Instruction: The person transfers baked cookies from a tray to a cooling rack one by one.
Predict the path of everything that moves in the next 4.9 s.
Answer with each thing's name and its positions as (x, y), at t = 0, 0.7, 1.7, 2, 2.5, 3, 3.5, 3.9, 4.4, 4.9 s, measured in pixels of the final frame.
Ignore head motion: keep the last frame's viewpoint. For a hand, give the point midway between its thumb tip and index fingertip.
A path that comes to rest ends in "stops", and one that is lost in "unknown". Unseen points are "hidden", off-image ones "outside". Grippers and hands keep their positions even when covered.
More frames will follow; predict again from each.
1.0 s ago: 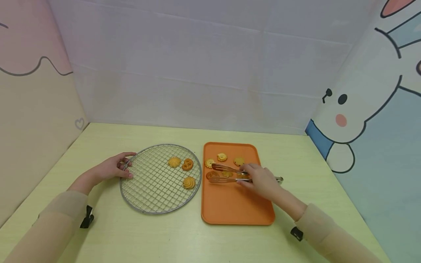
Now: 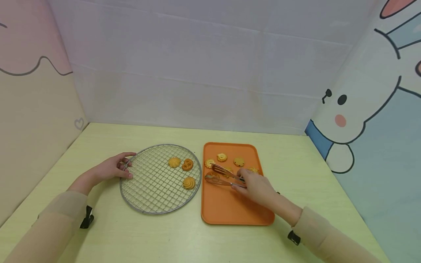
metal tongs: (236, 180) (236, 180) (238, 176) (235, 173) (226, 171) (210, 177) (202, 184) (200, 187) (199, 188) (201, 185)
dark brown pretzel cookie: (212, 176) (213, 175) (214, 171) (211, 167) (199, 166) (183, 174) (175, 183) (174, 187) (174, 189) (174, 194)
right hand: (234, 183) (235, 182) (237, 179) (235, 176) (224, 174) (210, 179) (202, 186) (200, 190) (199, 191) (200, 186)

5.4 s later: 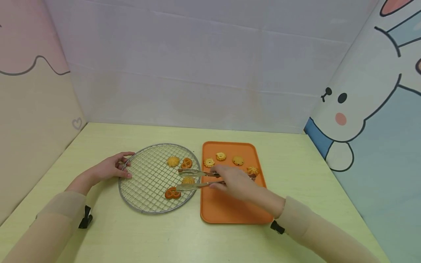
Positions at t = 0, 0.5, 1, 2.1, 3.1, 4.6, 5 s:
metal tongs: (209, 179) (222, 174) (240, 169) (249, 174) (248, 174) (246, 173) (245, 171)
right hand: (208, 181) (221, 175) (238, 171) (247, 176) (247, 176) (244, 174) (243, 172)

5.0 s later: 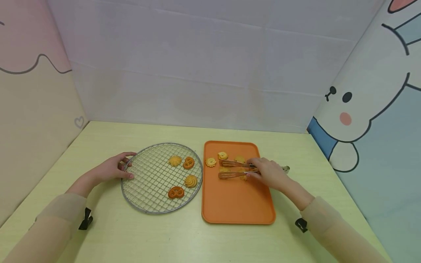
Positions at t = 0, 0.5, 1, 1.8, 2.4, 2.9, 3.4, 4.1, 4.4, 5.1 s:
metal tongs: (247, 169) (247, 169) (247, 169) (241, 162) (227, 157) (210, 157) (196, 162) (193, 174) stops
flat yellow flower-shaped cookie: (226, 170) (226, 170) (225, 169) (217, 161) (202, 157) (184, 158) (173, 164) (171, 180) stops
right hand: (245, 170) (245, 170) (245, 170) (239, 163) (225, 158) (208, 157) (196, 162) (191, 176) stops

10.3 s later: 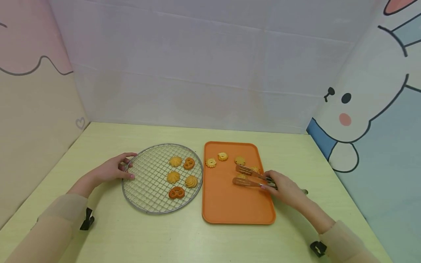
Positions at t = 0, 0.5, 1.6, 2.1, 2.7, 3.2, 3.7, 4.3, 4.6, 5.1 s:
metal tongs: (263, 181) (263, 180) (262, 180) (263, 180) (263, 180) (261, 176) (257, 168) (246, 157) (237, 153) (221, 151)
ridged golden swirl cookie: (242, 176) (242, 176) (242, 176) (242, 176) (239, 175) (237, 172) (231, 166) (219, 155) (211, 152) (195, 151)
right hand: (261, 182) (261, 182) (261, 181) (261, 180) (261, 180) (259, 177) (254, 170) (244, 159) (236, 154) (220, 153)

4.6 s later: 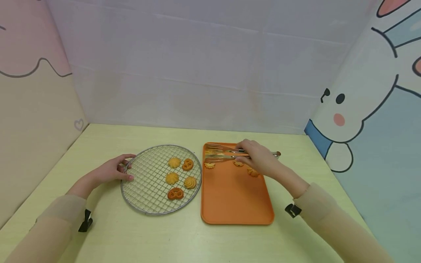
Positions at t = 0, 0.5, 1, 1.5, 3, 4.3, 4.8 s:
metal tongs: (236, 154) (220, 152) (200, 156) (184, 165) (172, 182) (216, 173) (233, 170)
ridged golden swirl cookie: (210, 153) (194, 153) (175, 159) (158, 169) (149, 190) (150, 194) (150, 194)
right hand: (234, 155) (219, 154) (201, 158) (184, 166) (171, 182) (215, 174) (232, 171)

